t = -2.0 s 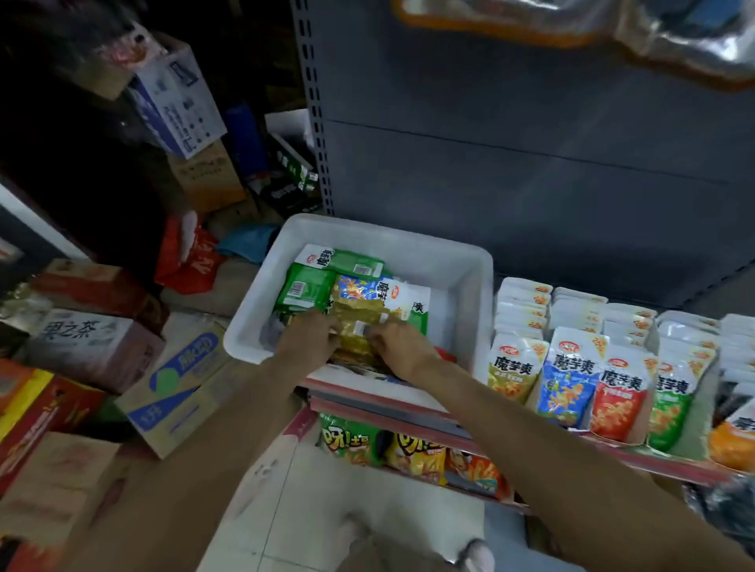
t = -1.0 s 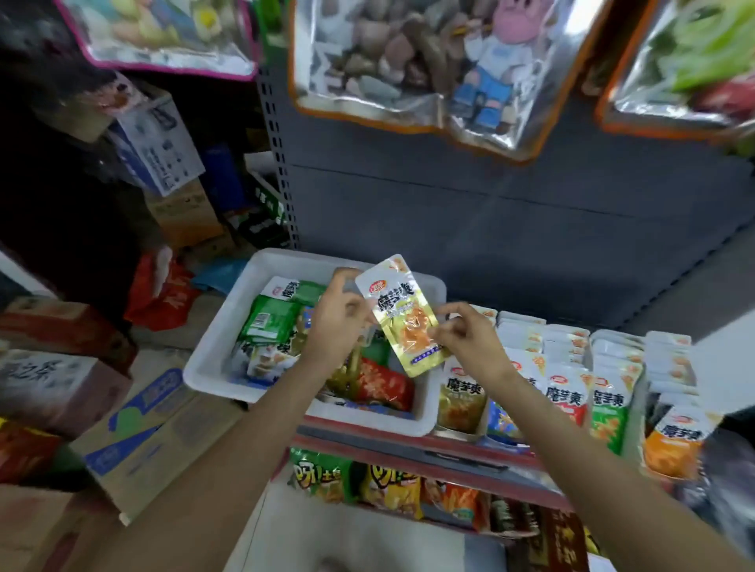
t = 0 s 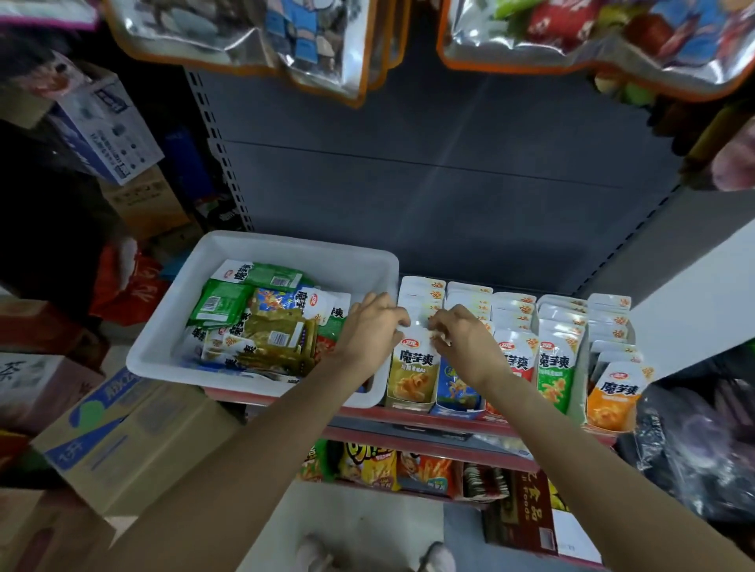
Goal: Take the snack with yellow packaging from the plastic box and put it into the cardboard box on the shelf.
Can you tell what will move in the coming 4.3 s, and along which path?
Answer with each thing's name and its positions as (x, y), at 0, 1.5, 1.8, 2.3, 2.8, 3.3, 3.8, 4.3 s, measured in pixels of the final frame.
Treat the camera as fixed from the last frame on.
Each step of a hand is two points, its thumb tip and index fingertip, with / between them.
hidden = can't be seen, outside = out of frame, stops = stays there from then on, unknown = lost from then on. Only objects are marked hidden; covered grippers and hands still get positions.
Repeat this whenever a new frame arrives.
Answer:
yellow snack packet: hidden (304, 308) (388, 296) (458, 276) (424, 313) hidden hidden hidden
left hand: (403, 324)/(408, 311) (282, 298)/(274, 285) (373, 282)/(367, 269) (408, 343)/(406, 311) (399, 344)/(406, 336) (368, 342)/(371, 322) (250, 357)/(252, 355) (250, 357)/(245, 345)
right hand: (435, 334)/(430, 321) (346, 312)/(337, 315) (396, 296)/(396, 281) (463, 285)/(470, 264) (426, 311)/(429, 297) (403, 307)/(391, 303) (295, 347)/(279, 324) (283, 343)/(311, 338)

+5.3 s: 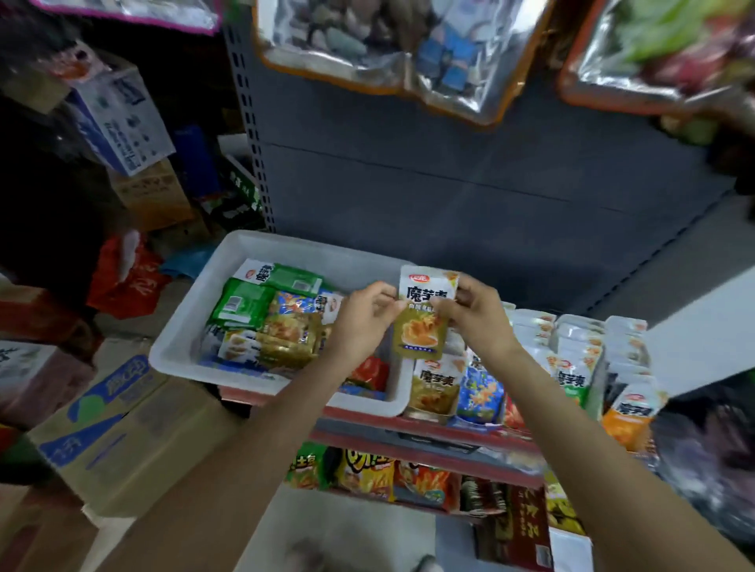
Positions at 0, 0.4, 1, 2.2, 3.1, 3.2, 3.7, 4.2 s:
yellow snack packet: (423, 311) (475, 288) (456, 318) hidden hidden hidden hidden hidden
yellow snack packet: (269, 349) (269, 349) (269, 349) (289, 358) (365, 298) (392, 298) (503, 276) (459, 307)
left hand: (403, 302)/(400, 299) (442, 341)/(429, 324) (431, 363)/(435, 344) (275, 358)/(264, 343) (338, 299)/(327, 297) (356, 287)/(346, 278) (446, 323)/(435, 300) (450, 371)/(439, 343)
right hand: (431, 299)/(428, 283) (492, 281)/(491, 272) (469, 315)/(469, 301) (319, 355)/(310, 359) (398, 302)/(400, 300) (428, 301)/(429, 296) (506, 291)/(509, 276) (466, 322)/(464, 310)

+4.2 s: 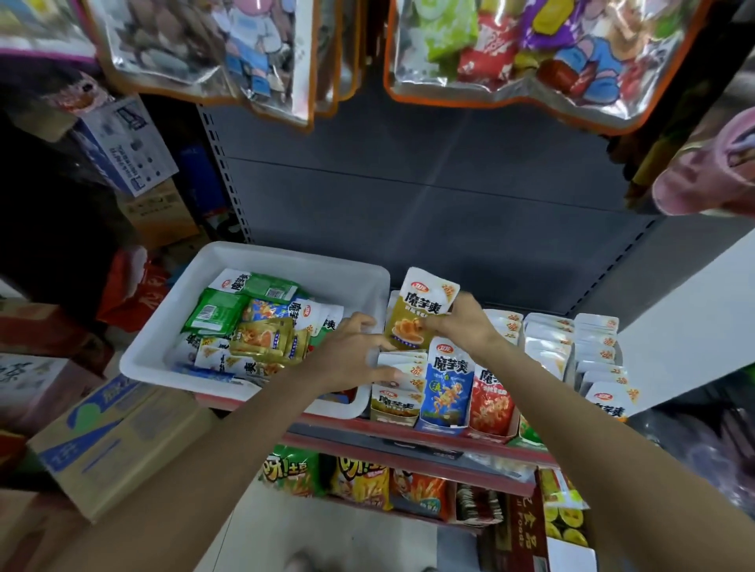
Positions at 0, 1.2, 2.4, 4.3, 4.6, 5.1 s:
yellow snack packet: hidden (261, 360) (441, 280) hidden hidden hidden
yellow snack packet: hidden hidden (241, 358) (245, 353) (244, 353) (323, 293)
left hand: (400, 371)/(396, 345) (241, 368)/(243, 350) (403, 350)/(391, 319) (229, 356)/(234, 345) (221, 338)/(212, 314) (312, 281)/(309, 280)
right hand: (420, 323)/(418, 311) (297, 364)/(290, 357) (450, 277)/(451, 264) (280, 356)/(277, 356) (301, 340)/(282, 343) (347, 302)/(353, 287)

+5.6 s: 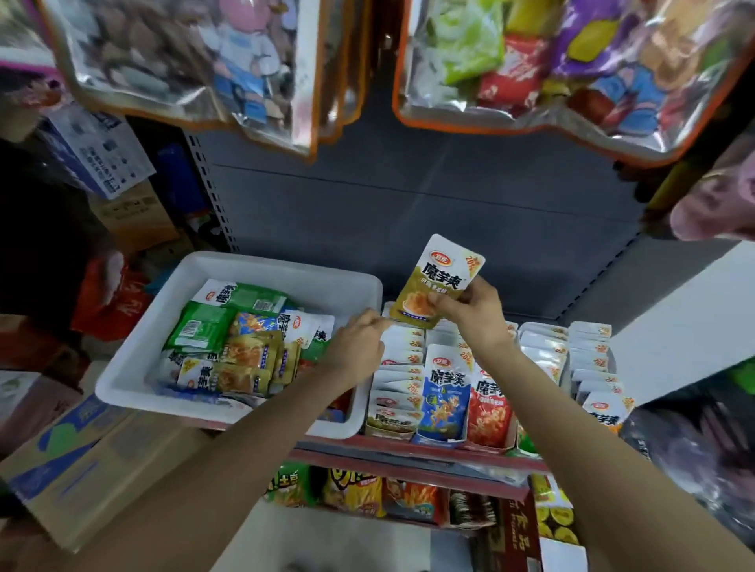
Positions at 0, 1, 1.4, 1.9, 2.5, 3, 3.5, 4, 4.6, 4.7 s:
yellow snack packet: (436, 281) (406, 310) (400, 323) hidden hidden hidden hidden hidden hidden hidden
yellow snack packet: (228, 377) (228, 377) (228, 377) (229, 375) (230, 373) (290, 314) (445, 263) (417, 297) (408, 310) (404, 313)
left hand: (374, 339)/(389, 318) (362, 350)/(391, 334) (366, 344)/(386, 329) (262, 357)/(271, 349) (217, 354)/(224, 337) (274, 296)/(274, 291) (373, 326)/(388, 298) (363, 349)/(388, 346) (372, 342)/(391, 321) (371, 341)/(390, 321)
right hand: (431, 296)/(437, 280) (408, 311)/(413, 304) (423, 316)/(414, 306) (304, 348)/(292, 335) (269, 359)/(256, 367) (314, 318)/(316, 313) (449, 277)/(449, 264) (423, 304)/(421, 293) (427, 298)/(425, 299) (430, 308)/(423, 307)

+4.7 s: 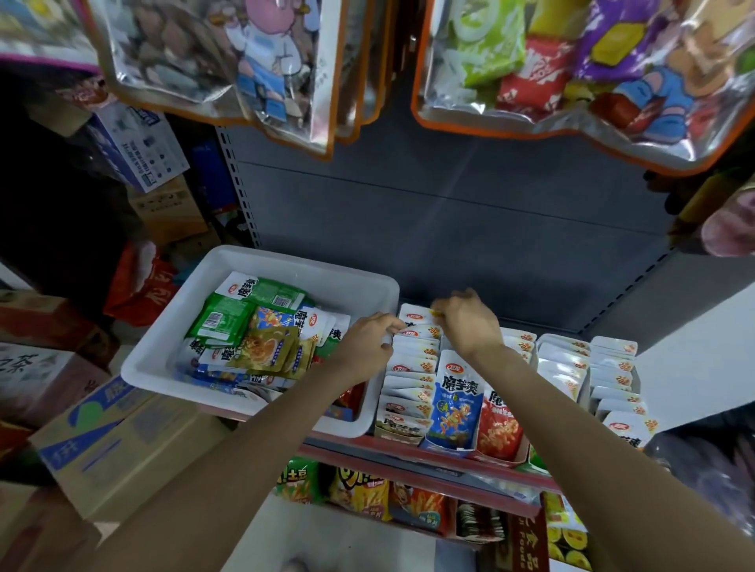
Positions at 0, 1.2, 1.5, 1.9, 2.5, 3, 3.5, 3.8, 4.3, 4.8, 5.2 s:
yellow snack packet: (258, 350) (249, 357) (288, 325) (403, 310) (433, 299) (417, 321) hidden hidden hidden hidden hidden
yellow snack packet: hidden hidden hidden (267, 349) (267, 349) (267, 349) (275, 350) (280, 351) (286, 322) (372, 296) (471, 281)
left hand: (383, 342)/(404, 323) (237, 355)/(245, 341) (281, 329)/(275, 334) (370, 316)/(378, 287) (382, 344)/(411, 325) (380, 336)/(404, 323) (283, 341)/(298, 333) unknown
right hand: (446, 313)/(439, 311) (295, 347)/(282, 349) (336, 321)/(332, 315) (411, 305)/(410, 293) (439, 303)/(439, 292) (440, 314)/(429, 316) (327, 347)/(326, 334) (279, 359)/(285, 340) (315, 328)/(315, 326) (394, 318)/(408, 291) (470, 279)/(475, 266)

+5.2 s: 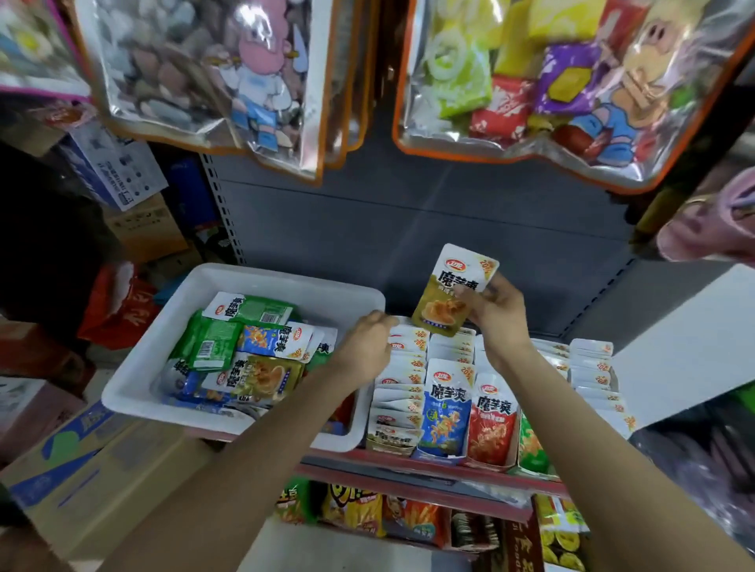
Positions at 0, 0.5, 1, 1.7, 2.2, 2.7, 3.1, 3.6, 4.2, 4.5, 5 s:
yellow snack packet: (454, 290) (420, 305) (408, 317) (403, 330) hidden hidden hidden hidden hidden hidden hidden
yellow snack packet: (257, 377) (257, 377) (257, 377) (257, 377) (265, 378) (273, 378) (285, 379) (335, 331) (444, 282) (430, 285) (407, 326)
left hand: (379, 338)/(393, 315) (367, 350)/(397, 338) (362, 353)/(397, 336) (358, 356)/(390, 331) (279, 364)/(283, 352) (233, 384)/(244, 375) (240, 371)/(248, 375) (308, 323)/(303, 309) (365, 343)/(384, 317) (362, 354)/(392, 341) (361, 362)/(391, 344)
right hand: (453, 288)/(458, 276) (422, 305)/(424, 292) (416, 322)/(420, 310) (424, 320)/(413, 316) (327, 345)/(320, 337) (290, 383)/(285, 369) (303, 359)/(295, 363) (341, 344)/(349, 315) (462, 276)/(464, 270) (448, 277)/(449, 270) (420, 315)/(416, 307)

